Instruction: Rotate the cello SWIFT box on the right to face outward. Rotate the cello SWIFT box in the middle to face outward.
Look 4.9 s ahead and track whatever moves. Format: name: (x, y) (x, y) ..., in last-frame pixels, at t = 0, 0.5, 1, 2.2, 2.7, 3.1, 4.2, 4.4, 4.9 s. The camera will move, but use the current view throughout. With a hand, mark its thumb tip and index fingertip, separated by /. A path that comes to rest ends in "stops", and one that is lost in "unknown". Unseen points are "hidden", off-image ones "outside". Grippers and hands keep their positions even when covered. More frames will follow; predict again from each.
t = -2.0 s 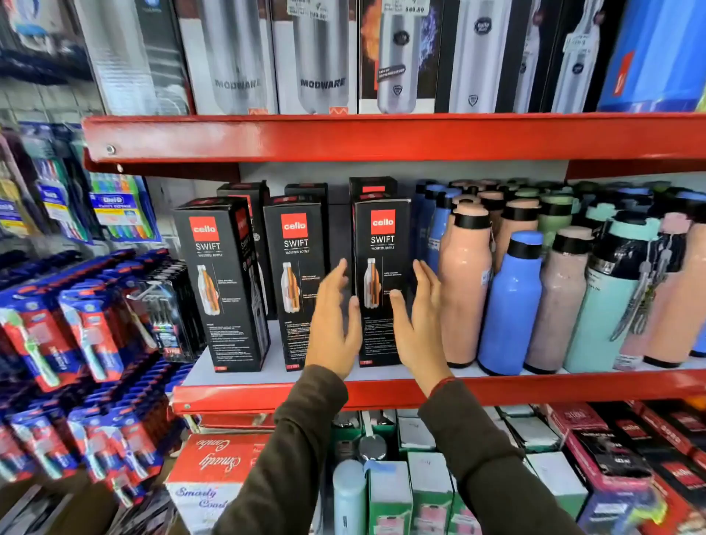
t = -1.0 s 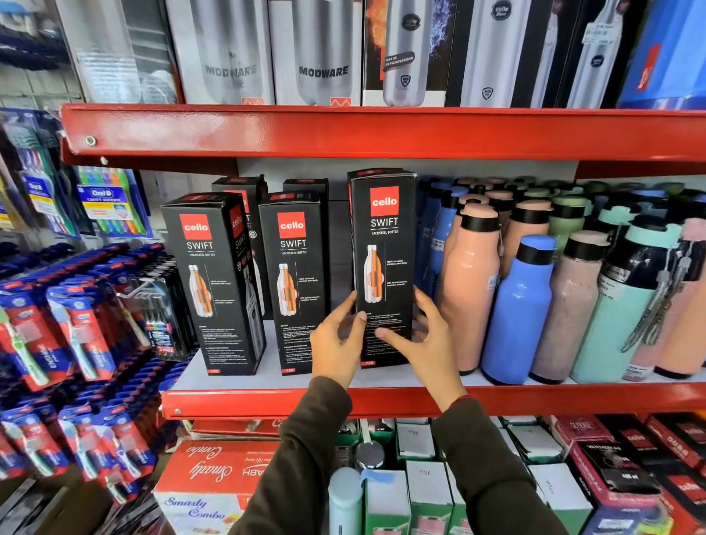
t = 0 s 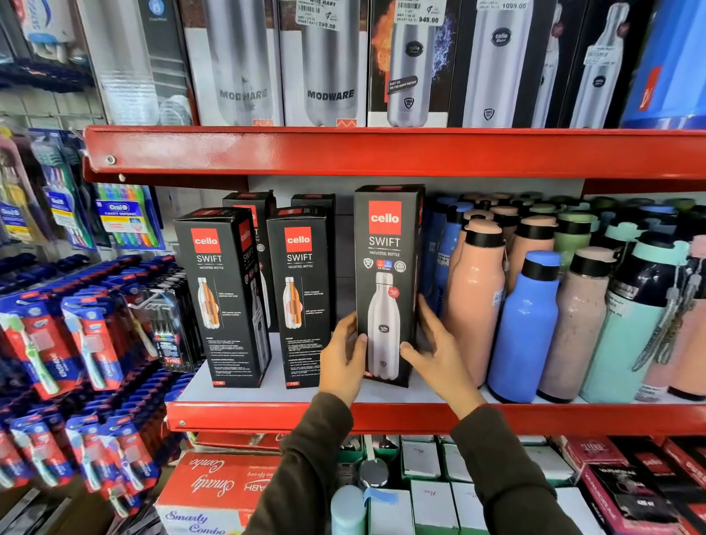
black cello SWIFT bottle box: (303, 300) (303, 300) (303, 300) (306, 296) (306, 285) (300, 291) stops
left hand: (362, 340)/(359, 315) (364, 349)/(359, 325) (364, 348)/(358, 325) (281, 343)/(279, 324) (260, 332)/(280, 322) (270, 339)/(266, 316) (280, 344)/(275, 323) (283, 347)/(275, 323) (217, 338)/(201, 316)
right hand: (398, 347)/(419, 295) (403, 352)/(409, 307) (404, 350)/(408, 321) (311, 353)/(327, 321) (280, 353)/(329, 312) (290, 354)/(327, 308) (321, 349)/(327, 313) (320, 351)/(326, 329) (259, 345)/(264, 323)

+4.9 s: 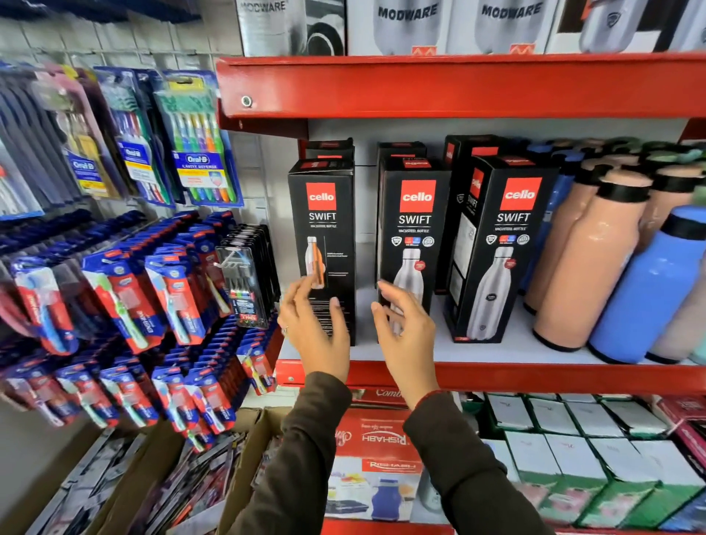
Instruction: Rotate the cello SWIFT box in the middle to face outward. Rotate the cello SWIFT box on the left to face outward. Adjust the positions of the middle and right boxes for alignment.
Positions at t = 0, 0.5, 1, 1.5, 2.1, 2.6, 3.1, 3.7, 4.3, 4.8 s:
black cello SWIFT bottle box: (410, 254) (410, 254) (410, 254) (410, 254) (410, 254) (410, 254) (410, 254) (410, 254) (409, 258) (413, 268)
left hand: (332, 300)/(314, 277) (310, 301)/(305, 282) (281, 289)/(301, 279) (293, 295)/(292, 271) (303, 298)/(298, 276) (307, 307)/(303, 287) (303, 322)/(295, 302) (395, 310)/(392, 270) (384, 303)/(377, 291) (389, 322)/(377, 307)
right hand: (378, 306)/(379, 284) (341, 310)/(356, 283) (308, 309)/(354, 271) (318, 312)/(358, 264) (341, 306)/(350, 271) (349, 309)/(355, 286) (350, 322)/(356, 296) (428, 297)/(442, 275) (426, 303)/(434, 283) (435, 324)/(440, 298)

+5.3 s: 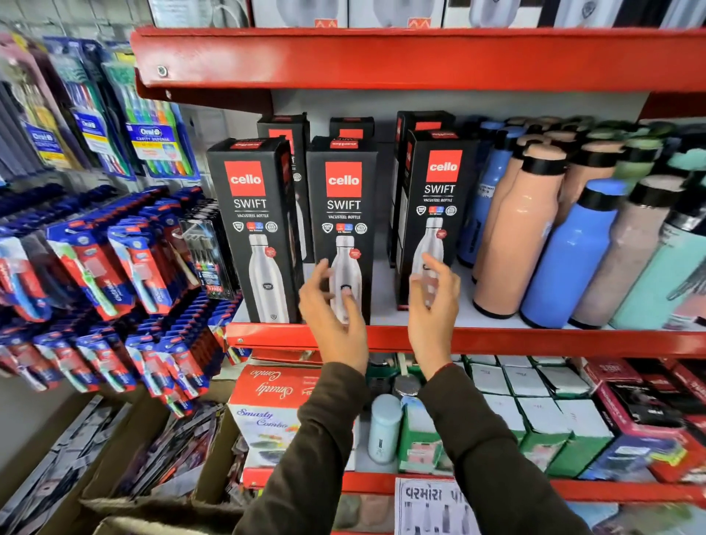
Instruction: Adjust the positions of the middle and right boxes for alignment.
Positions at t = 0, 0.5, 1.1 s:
left hand: (343, 290)/(324, 264) (410, 273)/(393, 259) (406, 286)/(397, 272)
right hand: (417, 276)/(422, 257) (442, 270)/(452, 255) (449, 284)/(454, 265)

